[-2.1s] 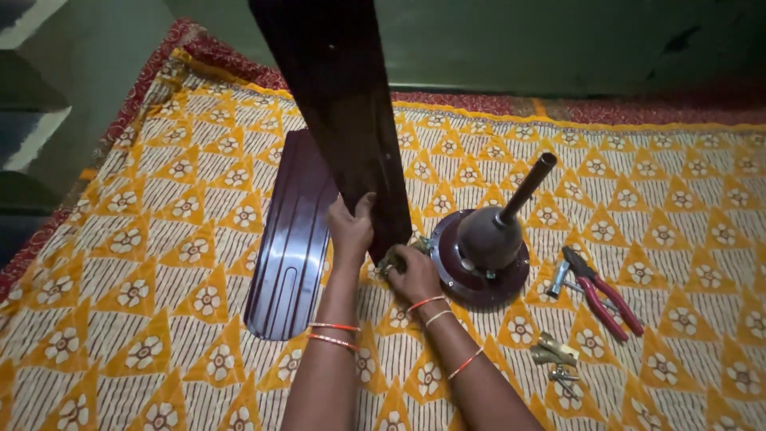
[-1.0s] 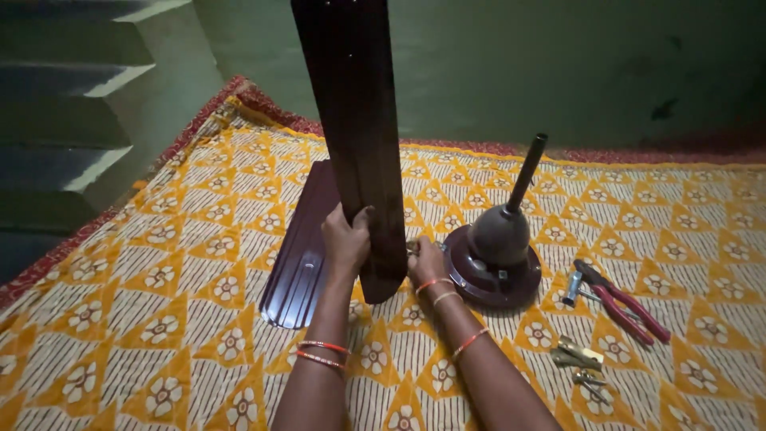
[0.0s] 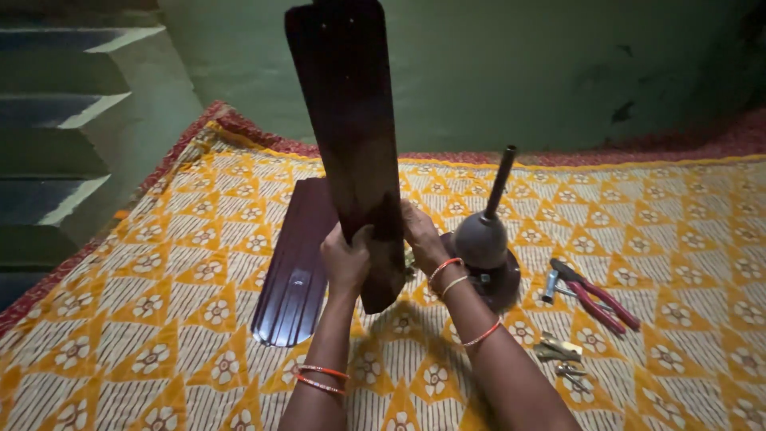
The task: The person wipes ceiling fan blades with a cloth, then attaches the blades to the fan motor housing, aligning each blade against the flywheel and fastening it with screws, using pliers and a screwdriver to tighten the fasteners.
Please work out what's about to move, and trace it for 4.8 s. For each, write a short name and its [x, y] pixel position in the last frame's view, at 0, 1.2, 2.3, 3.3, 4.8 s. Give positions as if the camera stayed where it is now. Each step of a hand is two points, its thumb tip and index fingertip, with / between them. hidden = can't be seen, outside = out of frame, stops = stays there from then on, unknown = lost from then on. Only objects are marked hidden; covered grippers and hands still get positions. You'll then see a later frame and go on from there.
dark maroon fan blade: [356, 144] [577, 216] [604, 269] [643, 322] [630, 400]
fan motor housing with downrod: [480, 249] [479, 251] [471, 250] [463, 247] [465, 248]
left hand: [367, 225]/[363, 215] [504, 212]/[464, 172] [491, 254]/[471, 202] [469, 259]/[455, 224] [490, 295]/[498, 295]
right hand: [401, 195]/[381, 196] [604, 212]/[590, 201] [632, 257]/[625, 252] [650, 302]/[648, 294] [626, 423]/[599, 372]

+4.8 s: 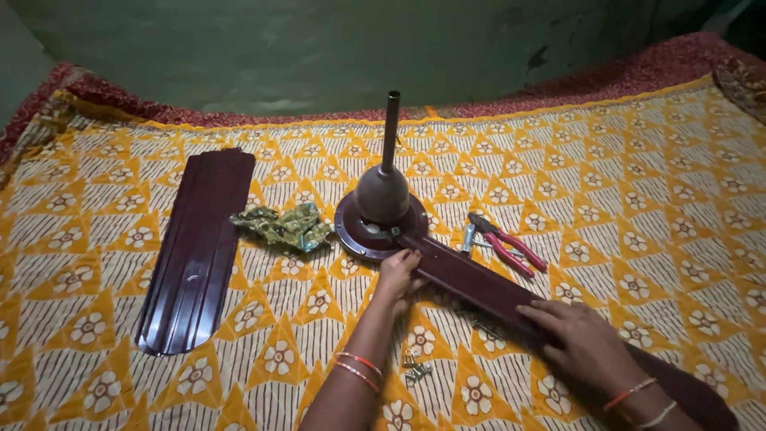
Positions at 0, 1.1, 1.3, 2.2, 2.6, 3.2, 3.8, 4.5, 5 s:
dark maroon fan blade: [545, 326] [544, 331] [543, 334] [538, 335] [535, 337] [515, 344] [512, 346] [506, 350] [501, 347]
left hand: [418, 249]/[427, 248] [409, 268]/[409, 261] [410, 271]/[413, 266] [410, 274]/[411, 267] [402, 269]/[406, 266] [406, 270]/[409, 271] [413, 277]/[414, 273] [419, 278]/[418, 275] [418, 279]/[414, 269]
right hand: [542, 346]/[518, 306] [520, 365]/[516, 293] [513, 361]/[513, 289] [432, 306]/[432, 245] [443, 294]/[450, 241] [433, 311]/[439, 252] [429, 312]/[435, 252] stops

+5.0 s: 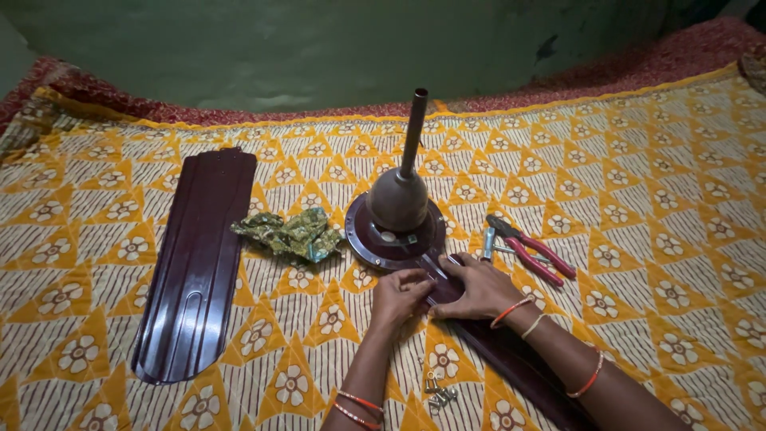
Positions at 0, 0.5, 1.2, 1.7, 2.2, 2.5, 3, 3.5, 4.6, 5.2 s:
dark maroon fan blade: [517, 356] [512, 351] [511, 354] [511, 355] [509, 356] [510, 357] [513, 362] [536, 383] [528, 348] [523, 339]
bunch of small metal screws: [439, 394] [439, 394] [439, 394] [439, 394] [439, 394] [439, 394] [439, 394] [439, 394] [425, 369] [417, 358]
right hand: [437, 321]/[443, 257] [436, 318]/[443, 256] [437, 317]/[444, 257] [433, 320]/[445, 260] [432, 317]/[444, 256] [438, 312]/[450, 255] [443, 339]/[451, 265] [446, 350]/[445, 339] [429, 365]/[416, 362] [440, 381]/[417, 368]

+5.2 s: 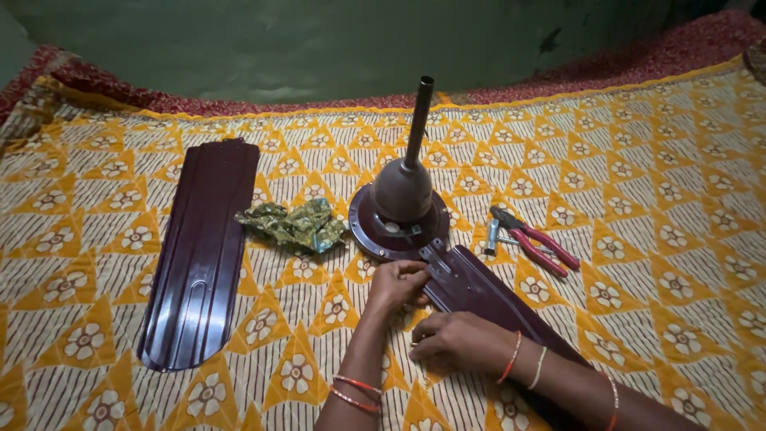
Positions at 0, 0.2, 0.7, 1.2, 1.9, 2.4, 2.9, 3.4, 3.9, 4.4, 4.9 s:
dark maroon fan blade: [522, 329] [520, 326] [521, 325] [527, 328] [518, 361] [515, 350] [515, 360] [511, 343] [503, 343] stops
bunch of small metal screws: [415, 347] [411, 338] [413, 334] stops
left hand: [426, 275]/[425, 268] [426, 274]/[425, 267] [424, 275]/[423, 267] [422, 274]/[425, 269] [424, 272]/[422, 264] [423, 272]/[423, 263] [411, 263]/[413, 257] [430, 267]/[427, 248] [435, 275]/[433, 265] [429, 271]/[421, 264] [429, 273]/[422, 263]
right hand: [438, 370]/[416, 357] [428, 356]/[414, 348] [442, 349]/[405, 337] [422, 321]/[419, 318] [433, 310]/[427, 301] [442, 285]/[435, 278] [417, 305]/[412, 304] [451, 240]/[450, 227] [443, 243]/[440, 233] [441, 241]/[436, 234] [442, 243]/[436, 240]

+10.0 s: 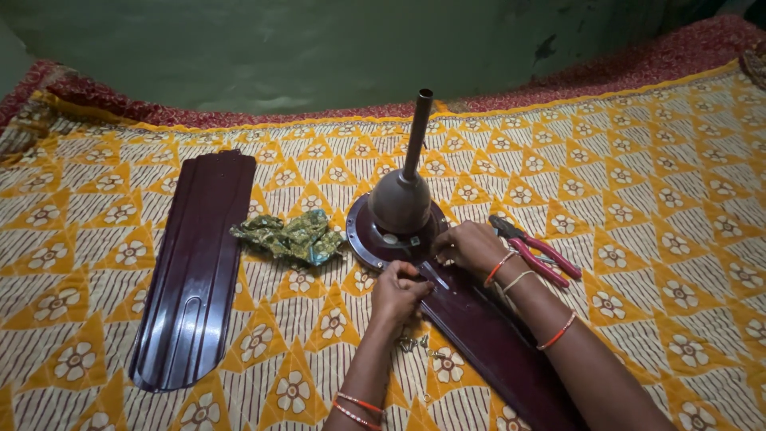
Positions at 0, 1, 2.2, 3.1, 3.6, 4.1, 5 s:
left hand: [428, 285]/[417, 273] [431, 286]/[418, 274] [426, 274]/[415, 277] [432, 281]/[425, 279] stops

